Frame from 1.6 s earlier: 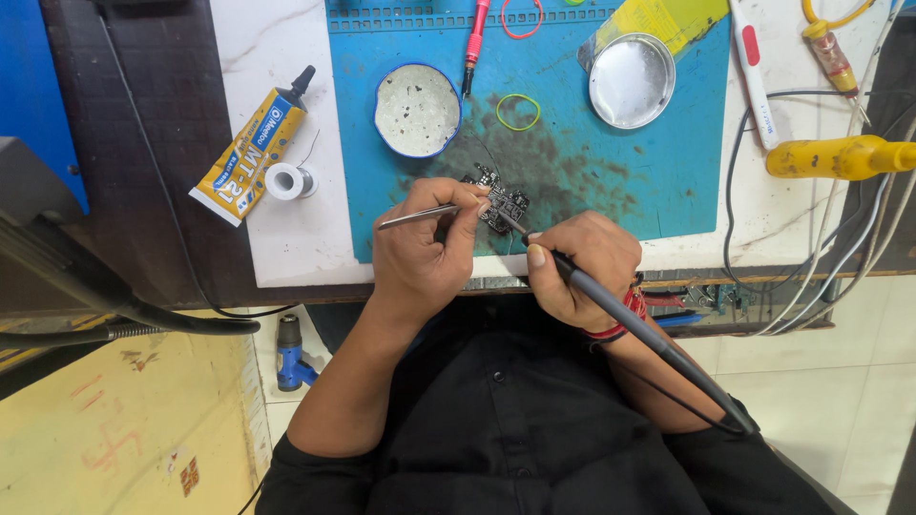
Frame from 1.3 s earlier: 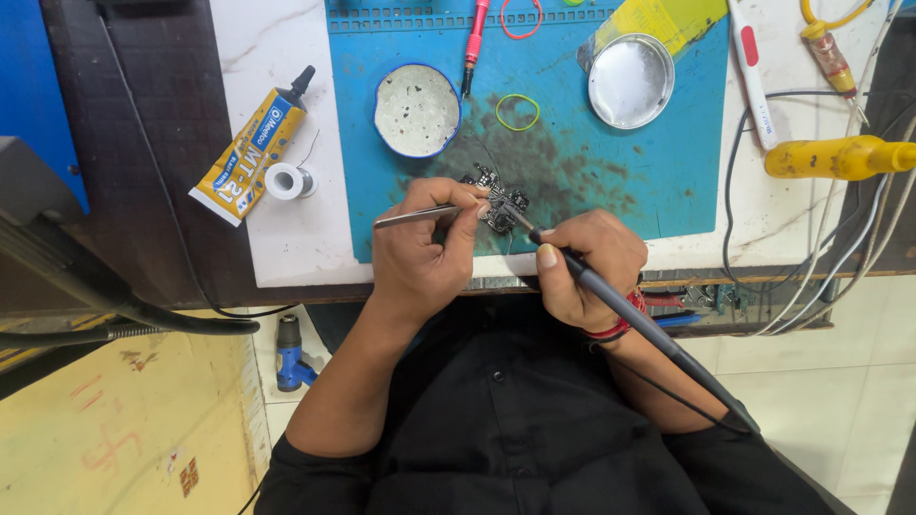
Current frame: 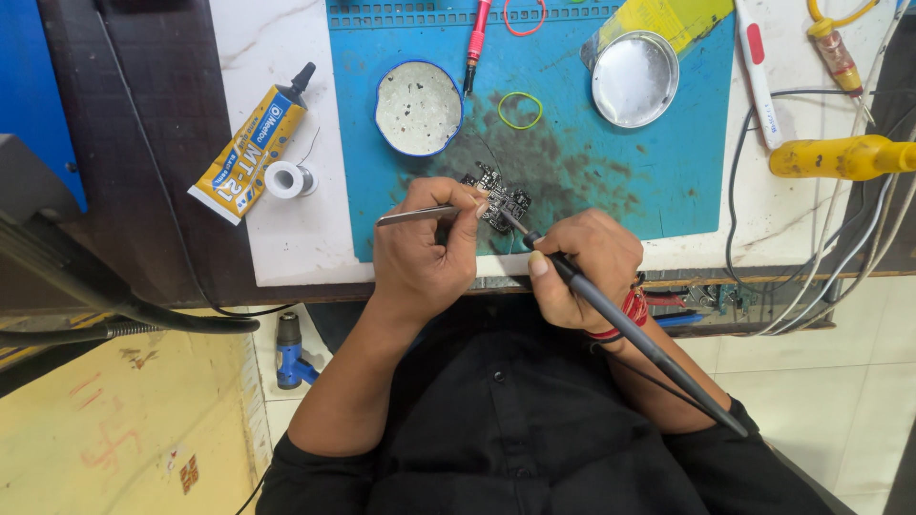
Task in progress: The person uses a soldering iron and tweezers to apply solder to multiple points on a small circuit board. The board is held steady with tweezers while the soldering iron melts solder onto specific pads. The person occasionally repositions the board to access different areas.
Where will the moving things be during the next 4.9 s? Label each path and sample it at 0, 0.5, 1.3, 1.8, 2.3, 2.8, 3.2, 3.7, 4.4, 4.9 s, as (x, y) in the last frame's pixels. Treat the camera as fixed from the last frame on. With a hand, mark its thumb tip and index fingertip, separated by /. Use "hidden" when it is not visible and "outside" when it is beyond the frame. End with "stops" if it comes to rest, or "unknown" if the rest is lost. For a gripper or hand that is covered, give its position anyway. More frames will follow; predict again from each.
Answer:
grey soldering iron: (601, 303) (600, 301) (602, 300) (602, 298) (602, 298) (606, 297) (535, 257) (555, 252) (575, 247) (634, 273)
metal tweezers: (425, 213) (426, 213) (426, 212) (426, 212) (426, 212) (424, 207) (405, 211) (421, 206) (421, 203) (435, 207)
right hand: (535, 250)/(550, 244) (535, 249)/(550, 242) (536, 246)/(551, 242) (538, 246)/(552, 242) (537, 243)/(552, 241) (546, 239)/(558, 230) (500, 239)/(513, 192) (527, 221)/(539, 181) (539, 228)/(576, 181) (565, 225)/(572, 215)

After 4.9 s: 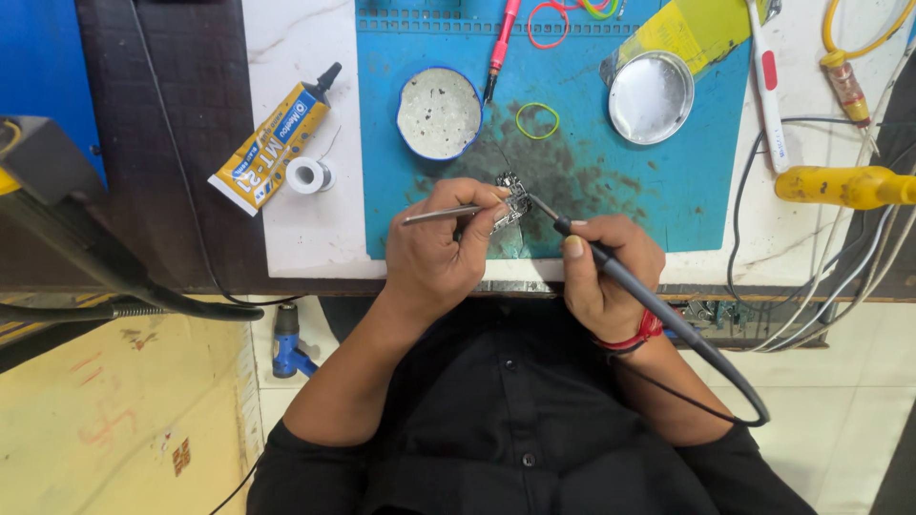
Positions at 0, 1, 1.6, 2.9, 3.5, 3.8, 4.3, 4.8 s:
grey soldering iron: (637, 288) (620, 287) stops
right hand: (573, 237)/(580, 228) (562, 235)/(570, 231) stops

